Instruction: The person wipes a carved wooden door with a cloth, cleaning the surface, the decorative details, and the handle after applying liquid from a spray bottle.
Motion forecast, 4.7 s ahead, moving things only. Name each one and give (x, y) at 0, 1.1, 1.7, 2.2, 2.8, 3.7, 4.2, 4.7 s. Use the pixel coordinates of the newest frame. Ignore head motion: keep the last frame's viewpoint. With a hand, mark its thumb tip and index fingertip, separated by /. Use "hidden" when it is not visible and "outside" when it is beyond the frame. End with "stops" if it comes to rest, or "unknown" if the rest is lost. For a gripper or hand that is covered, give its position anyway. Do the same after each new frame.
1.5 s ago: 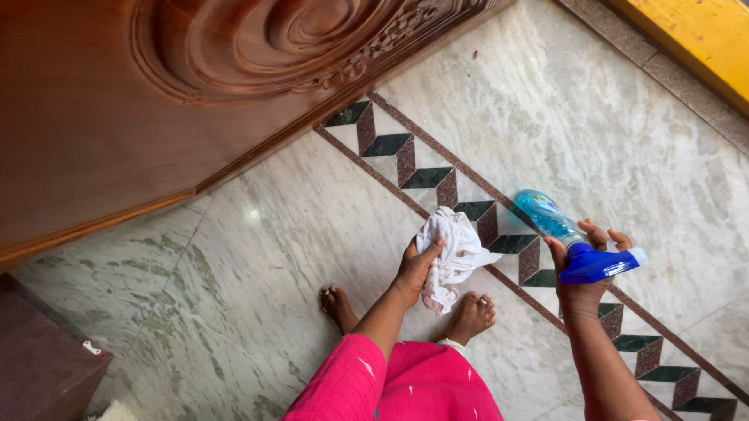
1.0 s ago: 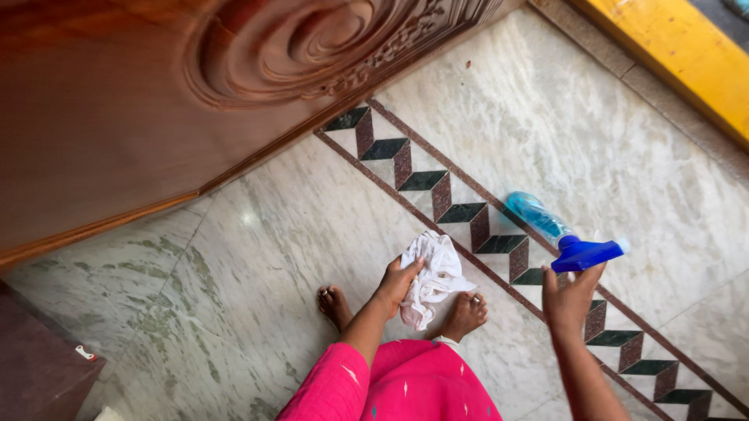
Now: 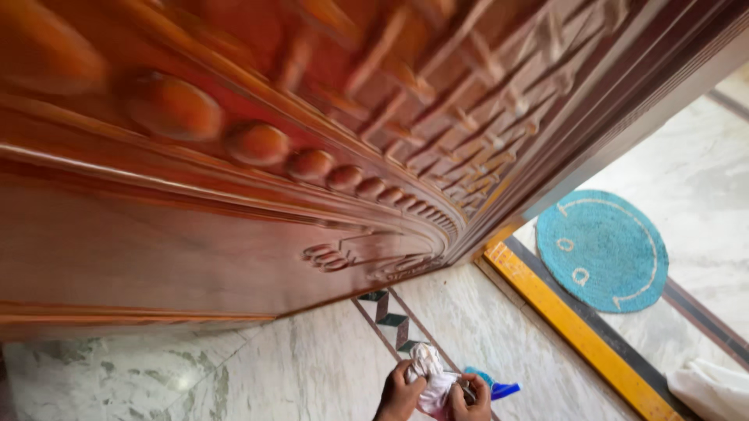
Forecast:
white cleaning cloth: (433, 378) (131, 162) hidden outside (240, 158) hidden hidden outside
left hand: (430, 374)/(424, 355) (132, 189)/outside unknown
right hand: (454, 375)/(457, 362) (200, 150)/(166, 92) unknown

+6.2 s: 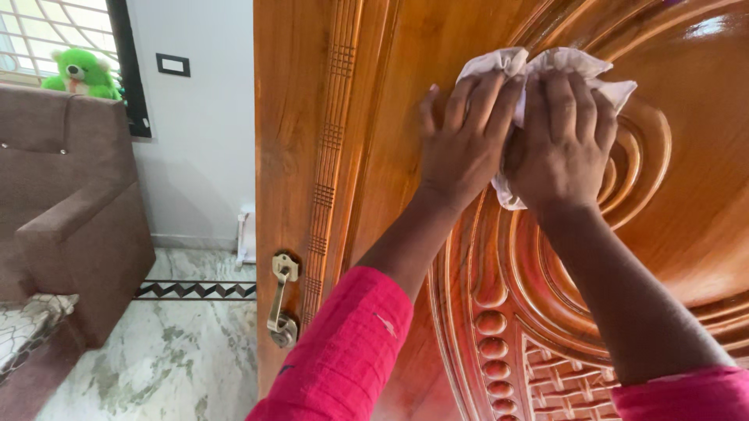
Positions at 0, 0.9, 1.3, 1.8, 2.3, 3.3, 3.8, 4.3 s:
white cleaning cloth: (532, 103) (475, 289) (486, 245) (539, 157) (597, 139) (558, 231) (583, 140) (581, 89)
left hand: (504, 110)/(513, 78) (461, 306)/(461, 282) (479, 272)/(470, 233) (523, 179)/(518, 134) (596, 156)/(614, 110) (538, 242)/(562, 208) (560, 153)/(571, 99) (557, 89)/(570, 36)
right hand: (530, 120)/(542, 85) (472, 302)/(474, 276) (487, 262)/(485, 226) (541, 165)/(541, 138) (613, 154)/(630, 125) (572, 249)/(576, 217) (597, 151)/(587, 118) (586, 102)/(589, 63)

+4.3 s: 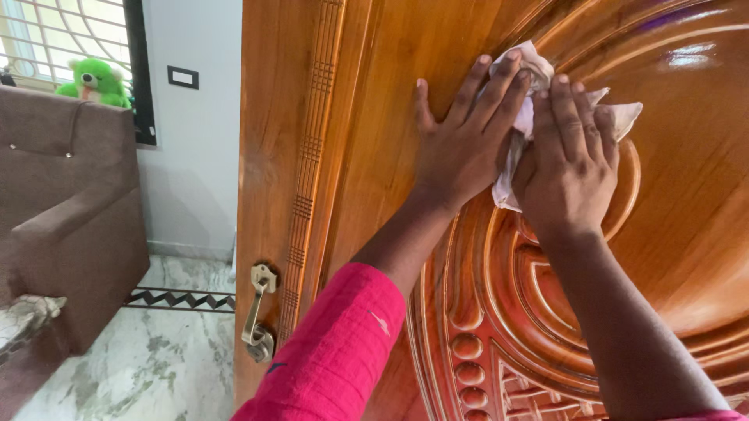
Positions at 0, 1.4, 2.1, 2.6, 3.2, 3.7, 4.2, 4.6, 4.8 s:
white cleaning cloth: (536, 119) (465, 225) (487, 333) (493, 331) (518, 368) (538, 359) (604, 392) (613, 400) (581, 397)
left hand: (516, 117)/(524, 71) (449, 230)/(455, 194) (474, 340)/(490, 308) (485, 334)/(496, 310) (508, 372)/(516, 338) (523, 361)/(531, 331) (581, 389)/(591, 363) (586, 388)/(602, 368) (552, 379)/(572, 361)
right hand: (539, 131)/(542, 96) (465, 242)/(464, 210) (491, 343)/(490, 319) (497, 338)/(503, 316) (526, 381)/(525, 354) (543, 375)/(537, 350) (606, 391)/(603, 374) (610, 392)/(611, 380) (585, 390)/(586, 373)

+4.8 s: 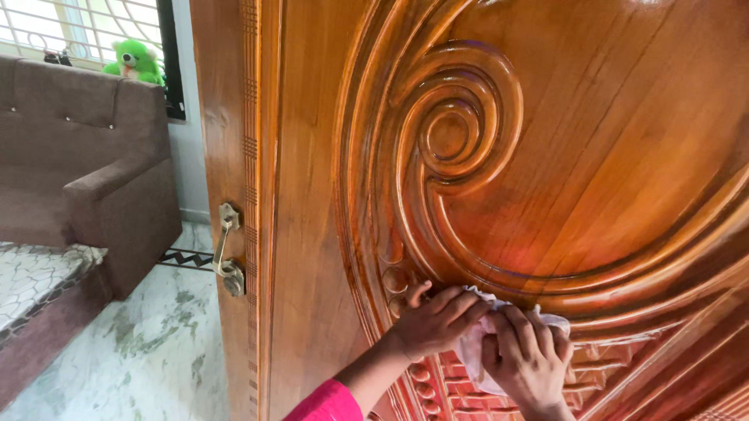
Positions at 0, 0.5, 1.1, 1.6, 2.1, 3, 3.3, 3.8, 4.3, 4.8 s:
white cleaning cloth: (491, 333) (431, 311) (439, 240) (513, 33) (495, 52) outside (612, 7) (658, 32) (671, 79) (668, 150)
left hand: (471, 319)/(487, 302) (426, 290)/(442, 279) (416, 238)/(433, 216) (485, 47)/outside (471, 83)/(479, 24) (541, 1)/outside outside (654, 24)/outside (680, 94)/outside (682, 174)/(747, 137)
right hand: (496, 327)/(497, 312) (447, 303)/(445, 284) (449, 263)/(441, 235) (514, 54)/(504, 26) (486, 76)/(486, 37) (579, 34)/outside (625, 39)/(634, 1) (675, 59)/(689, 46) (693, 135)/(704, 128) (664, 193)/(678, 211)

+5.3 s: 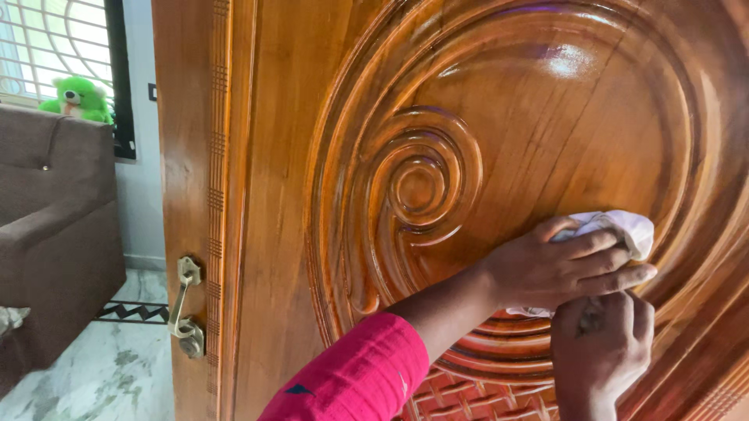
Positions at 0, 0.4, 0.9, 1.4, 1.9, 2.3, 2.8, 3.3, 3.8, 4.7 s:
white cleaning cloth: (594, 257) (546, 290) (480, 308) (426, 292) (429, 259) (465, 222) (464, 172) (449, 139) (446, 157) (452, 199)
left hand: (604, 283)/(653, 269) (552, 311)/(587, 310) (486, 325)/(507, 321) (424, 300)/(445, 295) (441, 263)/(453, 262) (479, 226)/(500, 222) (477, 170)/(495, 143) (443, 141)/(445, 97) (440, 159)/(450, 129) (456, 208)/(473, 193)
right hand: (586, 299)/(595, 303) (535, 320)/(549, 330) (474, 327)/(492, 334) (427, 312)/(441, 305) (426, 282)/(440, 272) (453, 247)/(483, 226) (485, 194)/(485, 163) (470, 139)/(459, 121) (448, 173)/(455, 152) (456, 224)/(469, 214)

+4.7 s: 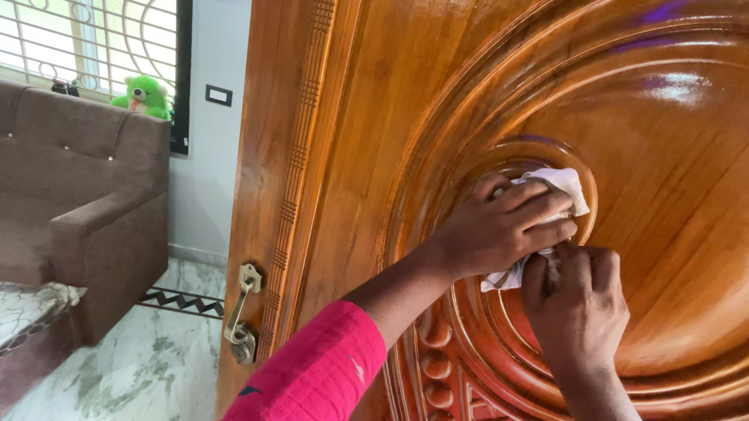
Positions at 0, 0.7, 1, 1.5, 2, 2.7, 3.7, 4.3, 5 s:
white cleaning cloth: (541, 228) (509, 256) (507, 232) (522, 216) (520, 209) (510, 240) (501, 285) (567, 257) (592, 171)
left hand: (547, 238)/(568, 225) (499, 265)/(523, 239) (499, 236)/(519, 204) (506, 216)/(526, 186) (510, 211)/(510, 158) (506, 228)/(503, 171) (490, 175)/(510, 167) (529, 201)/(535, 176) (592, 181)/(583, 132)
right hand: (542, 255)/(558, 246) (522, 276)/(521, 256) (528, 242)/(522, 222) (534, 218)/(532, 196) (537, 213)/(544, 178) (521, 249)/(560, 200) (586, 232)/(568, 212) (645, 199)/(650, 185) (613, 166)/(663, 132)

